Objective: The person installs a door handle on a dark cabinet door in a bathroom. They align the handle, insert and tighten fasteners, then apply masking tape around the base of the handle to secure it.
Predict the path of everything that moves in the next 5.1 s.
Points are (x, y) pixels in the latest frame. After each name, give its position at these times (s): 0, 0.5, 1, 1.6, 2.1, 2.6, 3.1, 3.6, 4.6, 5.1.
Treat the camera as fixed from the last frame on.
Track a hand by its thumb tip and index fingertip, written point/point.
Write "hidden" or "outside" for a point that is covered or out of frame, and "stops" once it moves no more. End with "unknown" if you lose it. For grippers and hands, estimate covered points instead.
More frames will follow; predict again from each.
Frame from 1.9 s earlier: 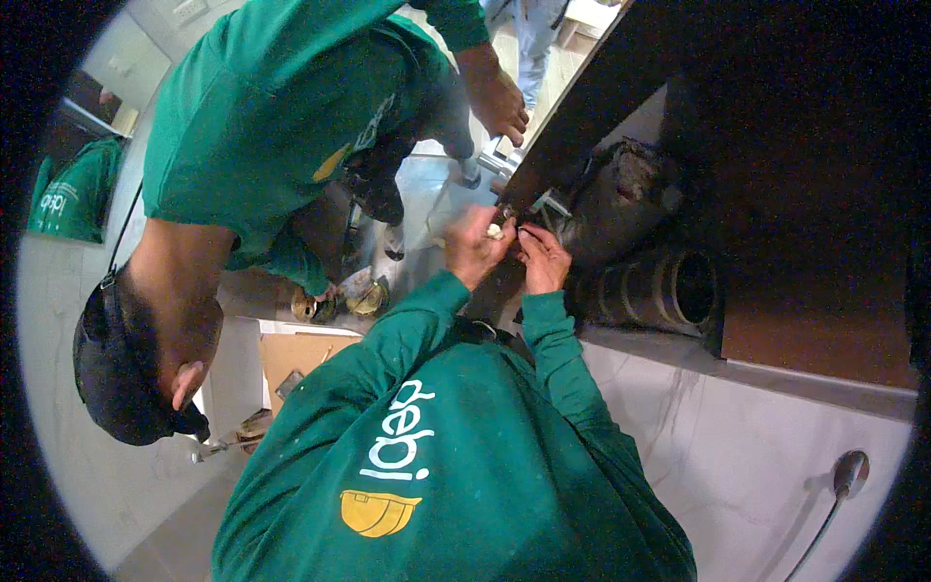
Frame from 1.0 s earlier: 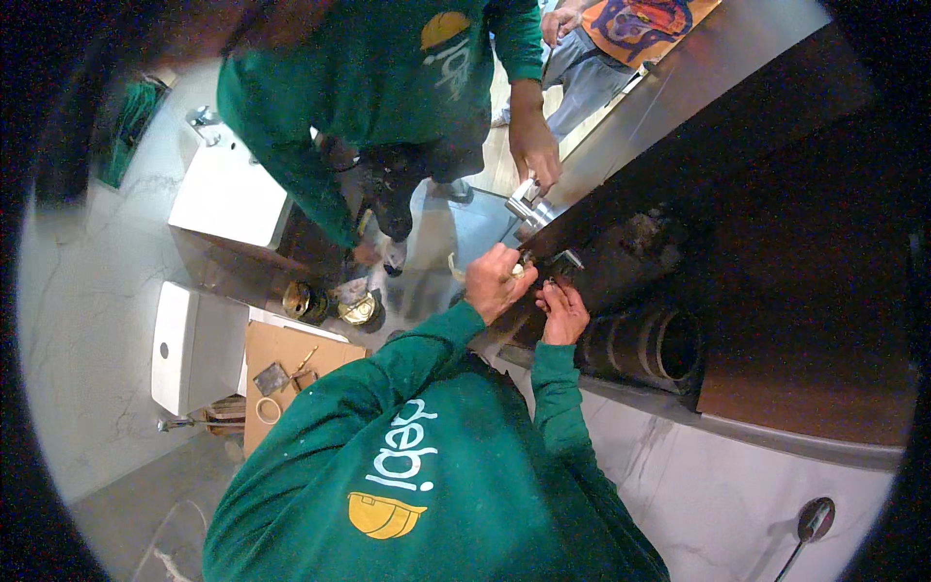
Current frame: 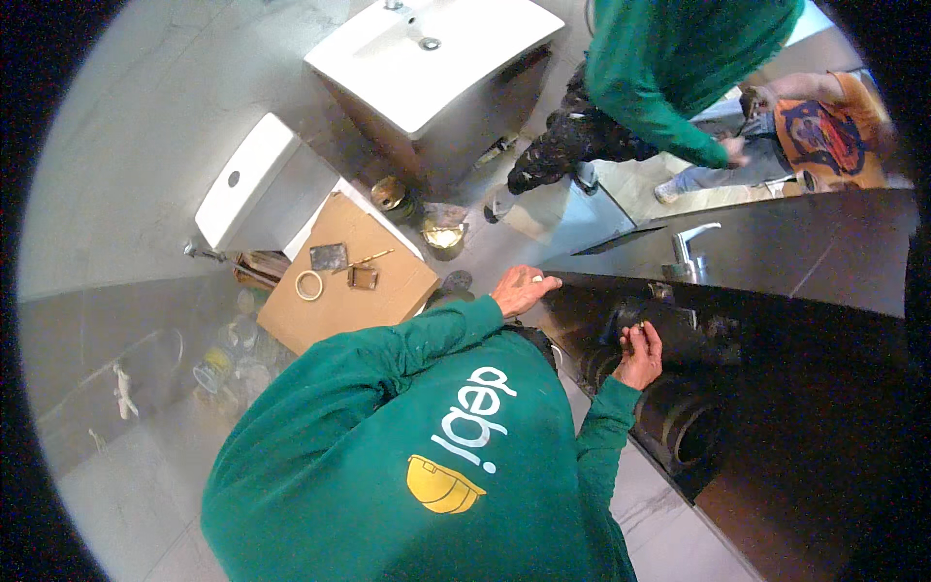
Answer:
dark wooden door with lever handle: (713, 284) (735, 294) (735, 294) (735, 294) (740, 284) (736, 274) (743, 277) (750, 288) (729, 249) (713, 221)
crumpled masking tape: (537, 278) (537, 287) (587, 297) (594, 295) hidden hidden hidden hidden hidden hidden
small metal latch piece: (637, 327) (589, 315) (603, 325) (613, 314) (635, 320) (633, 307) (628, 305) hidden hidden hidden
left hand: (552, 287)/(545, 284) (560, 296)/(566, 295) (608, 320)/(604, 318) (611, 312)/(608, 312) (642, 293)/(684, 254) (638, 285)/(686, 247) (637, 292)/(681, 250) (650, 306)/(686, 260) (675, 220)/(693, 216) (674, 193)/(657, 199)
right hand: (635, 329)/(645, 323) (594, 319)/(598, 310) (603, 333)/(608, 320) (615, 321)/(613, 317) (636, 324)/(635, 322) (635, 311)/(635, 309) (628, 312)/(627, 310) (718, 324)/(723, 327) (726, 288)/(728, 291) (700, 336)/(705, 330)

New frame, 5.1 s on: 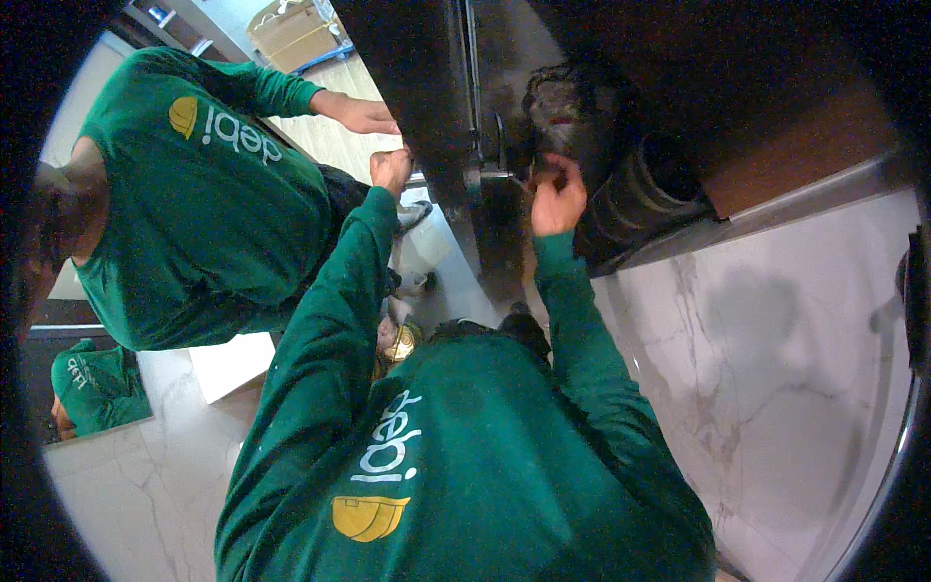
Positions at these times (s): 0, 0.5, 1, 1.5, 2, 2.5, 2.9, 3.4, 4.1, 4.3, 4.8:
dark wooden door with lever handle: (436, 116) (441, 103) (457, 98) (464, 91) (448, 87) (491, 62) (472, 66) (478, 79) (487, 72) (490, 72) (476, 72)
crumpled masking tape: hidden hidden (442, 213) (431, 209) (419, 206) (415, 197) (412, 190) (409, 182) hidden hidden hidden
left hand: (405, 143)/(408, 160) (393, 166)/(393, 181) (465, 199)/(446, 185) (443, 191)/(430, 185) (435, 194)/(427, 189) (430, 193)/(420, 188) (437, 190)/(425, 184) (430, 169)/(417, 160) (440, 170)/(431, 161) (435, 171)/(426, 162) (439, 178)/(424, 168)
right hand: (547, 171)/(543, 163) (503, 124)/(520, 120) (508, 121)/(508, 128) (528, 148)/(522, 157) (537, 189)/(531, 197) (545, 210)/(543, 217) (536, 210)/(534, 213) (541, 213)/(540, 216) (546, 223)/(543, 224) (546, 222)/(540, 219) (540, 231)/(536, 228)

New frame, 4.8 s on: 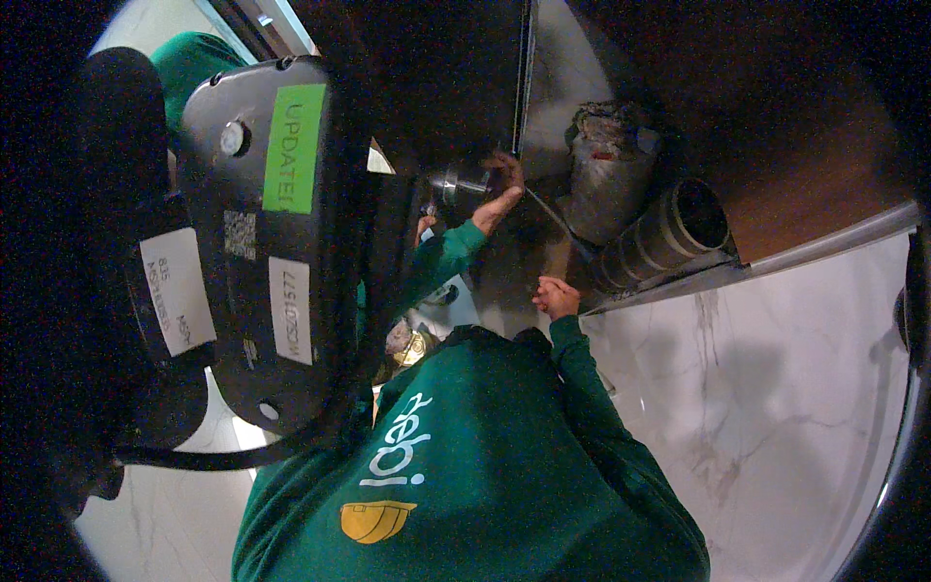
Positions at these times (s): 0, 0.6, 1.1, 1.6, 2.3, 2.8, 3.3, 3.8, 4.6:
dark wooden door with lever handle: (451, 109) (472, 110) (458, 97) (425, 55) (430, 133) (435, 194) (435, 194) (435, 194) (473, 290)
crumpled masking tape: hidden hidden (405, 216) hidden hidden hidden (406, 252) (419, 283) (390, 394)
small metal latch piece: hidden hidden hidden hidden hidden (431, 244) (425, 245) (457, 284) (413, 365)
left hand: (431, 219)/(418, 207) (430, 221)/(423, 209) (432, 207)/(422, 200) (422, 229)/(414, 219) (404, 256)/(405, 245) (417, 248)/(419, 239) (424, 247)/(422, 239) (446, 281)/(448, 287) (418, 375)/(412, 358)
right hand: (542, 281)/(538, 278) (539, 280)/(536, 278) (534, 271)/(533, 269) (463, 259)/(460, 247) (429, 268)/(436, 262) (431, 252)/(439, 250) (425, 248)/(435, 247) (454, 291)/(454, 286) (496, 188)/(500, 165)

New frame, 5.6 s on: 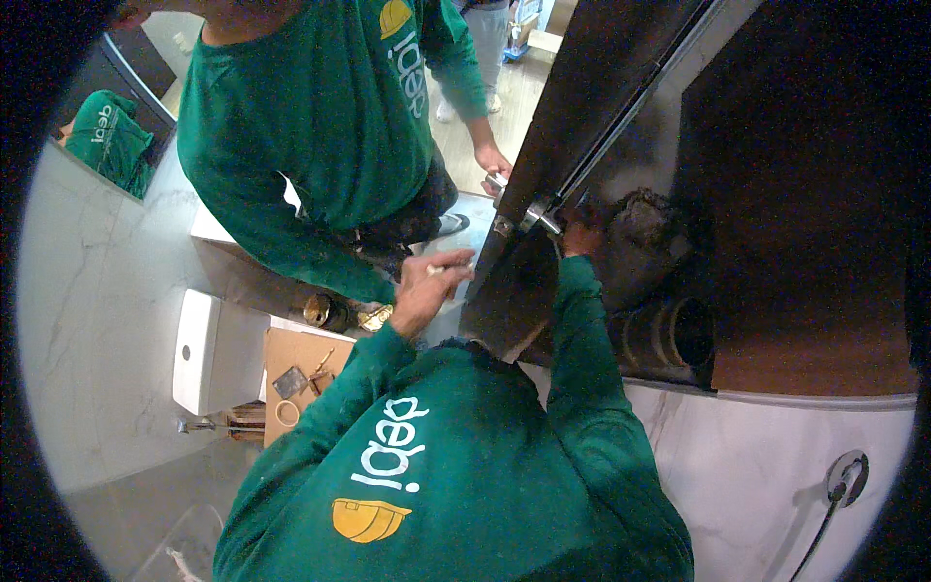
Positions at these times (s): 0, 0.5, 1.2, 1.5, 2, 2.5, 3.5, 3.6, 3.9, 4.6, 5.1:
dark wooden door with lever handle: (560, 138) (593, 170) (590, 184) (586, 180) (597, 180) (614, 181) (583, 176) (583, 176) (574, 162) (624, 176) (661, 209)
crumpled masking tape: (435, 269) (463, 255) (488, 254) (488, 246) (486, 246) (486, 248) (489, 257) (489, 254) (462, 233) (495, 248) (550, 287)
small metal latch piece: (471, 262) (490, 253) (519, 252) (523, 242) (518, 239) (513, 239) (502, 236) (504, 237) (497, 228) (519, 247) (577, 289)
left hand: (467, 270)/(469, 255) (491, 262)/(495, 245) (517, 255)/(517, 252) (517, 240)/(513, 240) (514, 239)/(509, 240) (511, 241)/(507, 240) (502, 241)/(498, 240) (501, 240)/(498, 238) (494, 229)/(487, 233) (517, 245)/(511, 248) (571, 286)/(560, 288)
right hand: (570, 207)/(583, 205) (590, 216)/(601, 210) (588, 224)/(594, 212) (584, 224)/(588, 211) (586, 225)/(593, 209) (571, 222)/(582, 206) (556, 220)/(566, 208) (556, 220)/(565, 208) (553, 214)/(562, 203) (579, 220)/(588, 213) (627, 264)/(630, 260)

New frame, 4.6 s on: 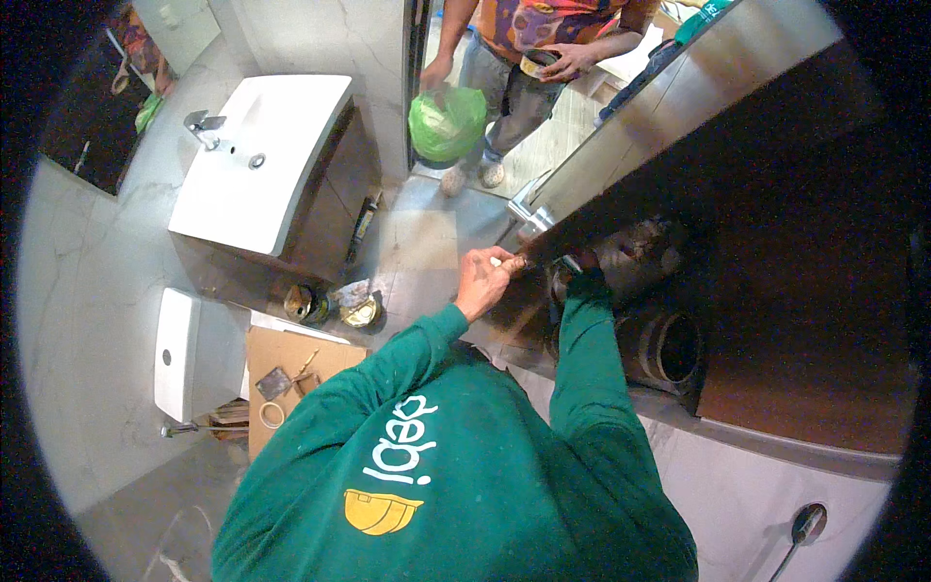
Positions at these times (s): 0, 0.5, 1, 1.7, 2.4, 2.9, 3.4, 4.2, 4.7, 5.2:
dark wooden door with lever handle: (626, 182) (673, 223) (680, 46) stops
crumpled masking tape: (496, 262) (552, 305) (472, 311) (514, 310) (526, 206) (471, 108) (483, 56) (539, 18) (584, 21) (619, 37)
small metal latch piece: (522, 262) (579, 309) (570, 305) (552, 299) (558, 193) (489, 107) (523, 63) (552, 29) (592, 33) (624, 44)
left hand: (520, 261)/(513, 262) (574, 306)/(562, 306) (505, 314)/(492, 316) (548, 305)/(546, 298) (555, 197)/(553, 188) (480, 103)/(476, 105) (498, 58)/(495, 58) (552, 24)/(550, 26) (593, 28)/(588, 29) (626, 41)/(623, 44)
right hand: (580, 230)/(590, 223) (626, 277)/(628, 272) (530, 326)/(529, 327) (540, 295)/(556, 300) (542, 269)/(550, 276) (544, 275)/(546, 281) (528, 157)/(529, 162) (553, 29)/(550, 32) (592, 34)/(589, 36) (626, 45)/(624, 48)

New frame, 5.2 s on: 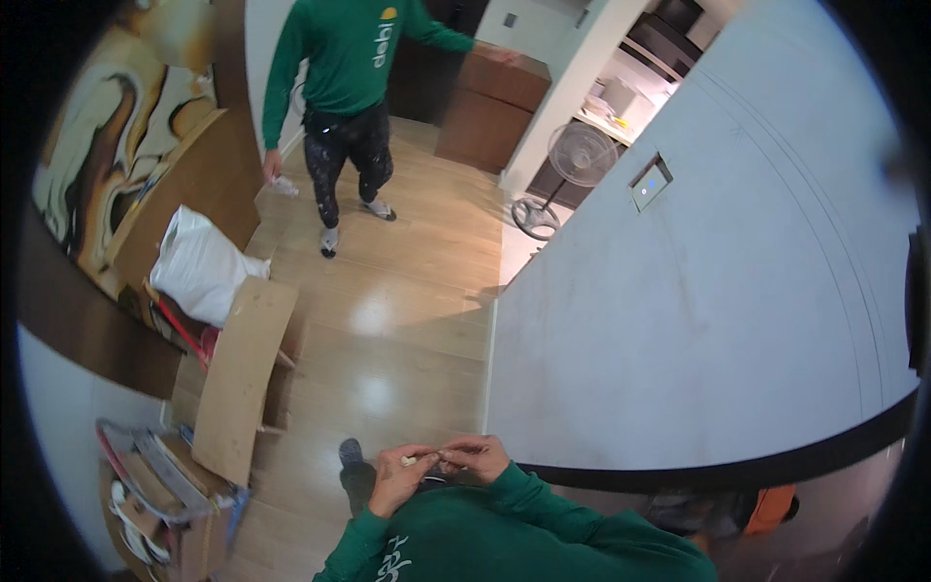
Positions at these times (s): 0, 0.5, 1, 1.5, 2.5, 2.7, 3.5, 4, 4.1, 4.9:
crumpled masking tape: (409, 461) (441, 441) (562, 534) (591, 548) (599, 539) (597, 535) (614, 535) (608, 533) (607, 536) (595, 540)
small metal latch piece: (439, 455) (473, 451) (580, 541) (593, 560) (601, 557) (596, 554) hidden hidden hidden hidden
left hand: (435, 456)/(432, 454) (466, 447)/(466, 442) (575, 543)/(577, 539) (596, 559)/(592, 562) (604, 558)/(601, 557) (603, 552)/(597, 552) (624, 527)/(631, 529) (602, 546)/(609, 539) (600, 547)/(606, 541) (590, 548)/(595, 546)
right hand: (445, 454)/(441, 450) (480, 457)/(481, 453) (579, 546)/(578, 541) (591, 563)/(594, 557) (596, 562)/(596, 563) (591, 558)/(589, 559) (603, 562)/(602, 554) (608, 566)/(605, 560) (608, 567)/(606, 562) outside/(604, 581)

